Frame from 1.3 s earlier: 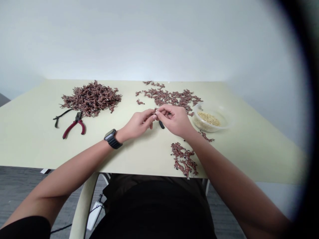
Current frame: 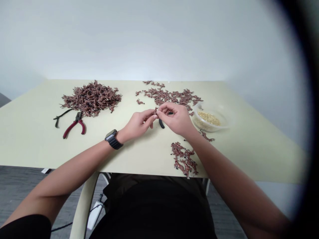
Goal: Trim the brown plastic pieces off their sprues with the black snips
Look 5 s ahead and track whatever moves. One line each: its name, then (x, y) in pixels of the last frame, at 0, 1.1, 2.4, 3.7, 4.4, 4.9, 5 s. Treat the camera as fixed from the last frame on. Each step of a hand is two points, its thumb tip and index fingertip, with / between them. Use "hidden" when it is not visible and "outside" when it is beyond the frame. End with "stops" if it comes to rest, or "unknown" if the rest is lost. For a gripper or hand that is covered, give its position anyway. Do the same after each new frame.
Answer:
left hand: (157, 117)/(156, 121) (158, 116)/(157, 121) (154, 112)/(156, 115) (160, 115)/(162, 115) (156, 112)/(162, 111) (158, 115)/(165, 112) (158, 115)/(165, 113)
right hand: (159, 113)/(159, 114) (156, 111)/(158, 114) (200, 104)/(203, 107) (164, 110)/(161, 111) (163, 109)/(162, 111) (161, 111)/(160, 112) (161, 112)/(160, 113)

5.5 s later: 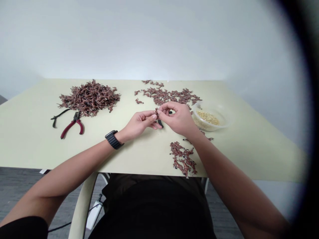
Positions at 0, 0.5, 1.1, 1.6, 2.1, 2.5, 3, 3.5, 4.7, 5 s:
left hand: (159, 116)/(164, 116) (159, 117)/(163, 117) (159, 117)/(162, 111) (159, 116)/(164, 114) (156, 120)/(159, 111) (156, 120)/(159, 111) (157, 119)/(161, 112) (157, 119)/(160, 111) (159, 119)/(163, 114) (156, 121)/(157, 119)

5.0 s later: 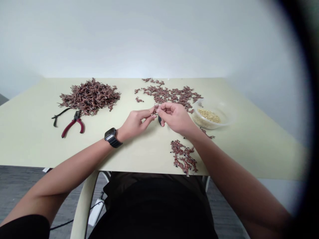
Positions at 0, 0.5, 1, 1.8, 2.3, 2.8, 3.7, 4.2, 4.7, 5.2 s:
left hand: (156, 119)/(157, 117) (159, 117)/(163, 112) (157, 115)/(163, 115) (157, 117)/(159, 112) (157, 113)/(162, 115) (158, 117)/(161, 114) (157, 118)/(160, 111) (158, 115)/(160, 109) stops

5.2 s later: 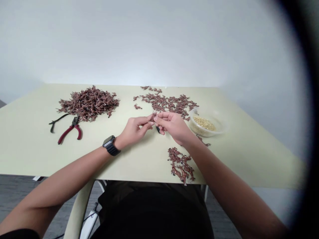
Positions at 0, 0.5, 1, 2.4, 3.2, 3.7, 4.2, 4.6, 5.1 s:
small brown plastic piece: (153, 118) (153, 119) (155, 117) (154, 118) (154, 118) (138, 122) (142, 120) stops
black-handled snips: (158, 129) (158, 129) (158, 129) (158, 129) (158, 129) (160, 120) (156, 117) (153, 119) (156, 118)
left hand: (154, 125)/(157, 116) (156, 123)/(161, 123) (150, 126)/(158, 115) (152, 126)/(158, 117) (151, 126)/(158, 120) (146, 114)/(140, 118) (155, 123)/(142, 127) (155, 122)/(139, 127) (157, 122)/(149, 128)
right hand: (153, 119)/(156, 122) (156, 119)/(156, 121) (154, 121)/(157, 125) (153, 120)/(157, 124) (154, 121)/(158, 124) (163, 123)/(164, 124) (165, 109)/(164, 115) (150, 132)/(155, 114) (154, 121)/(156, 120)

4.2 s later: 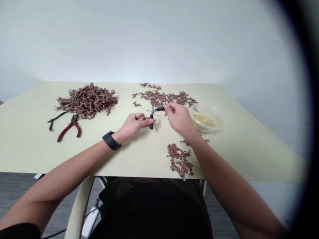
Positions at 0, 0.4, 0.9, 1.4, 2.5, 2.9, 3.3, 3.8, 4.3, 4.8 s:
small brown plastic piece: (141, 118) (140, 118) (142, 118) (139, 114) (141, 115) (141, 115) (144, 110) (144, 111) (145, 112) (142, 108)
left hand: (154, 120)/(141, 124) (153, 119)/(138, 124) (155, 118)/(148, 125) (142, 111)/(140, 117) (144, 112)/(142, 119) (144, 113)/(142, 119) (144, 107)/(146, 115) (143, 107)/(148, 114) (145, 108)/(149, 116) (145, 110)/(148, 104)
right hand: (164, 105)/(163, 112) (149, 129)/(154, 111) (153, 118)/(155, 117) (155, 117)/(155, 112) (154, 118)/(155, 114) (154, 119)/(155, 114) (154, 116)/(156, 117) (155, 115)/(157, 112) (157, 117)/(156, 111) (151, 116)/(153, 120)

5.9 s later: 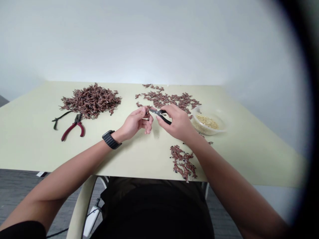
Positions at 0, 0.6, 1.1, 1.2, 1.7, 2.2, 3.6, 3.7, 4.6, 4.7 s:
left hand: (147, 107)/(155, 111) (148, 109)/(153, 107) (147, 108)/(155, 109) (147, 108)/(155, 110) (148, 109)/(153, 115) (146, 110)/(150, 103) (150, 109)/(155, 109) (149, 109)/(155, 109) (149, 110)/(150, 116) (151, 113)/(150, 119)
right hand: (159, 117)/(159, 112) (157, 117)/(158, 118) (158, 116)/(160, 116) (159, 117)/(159, 114) (160, 118)/(160, 114) (156, 117)/(159, 125) (159, 117)/(163, 120) (159, 117)/(163, 120) (161, 115)/(163, 113) (160, 116)/(162, 111)

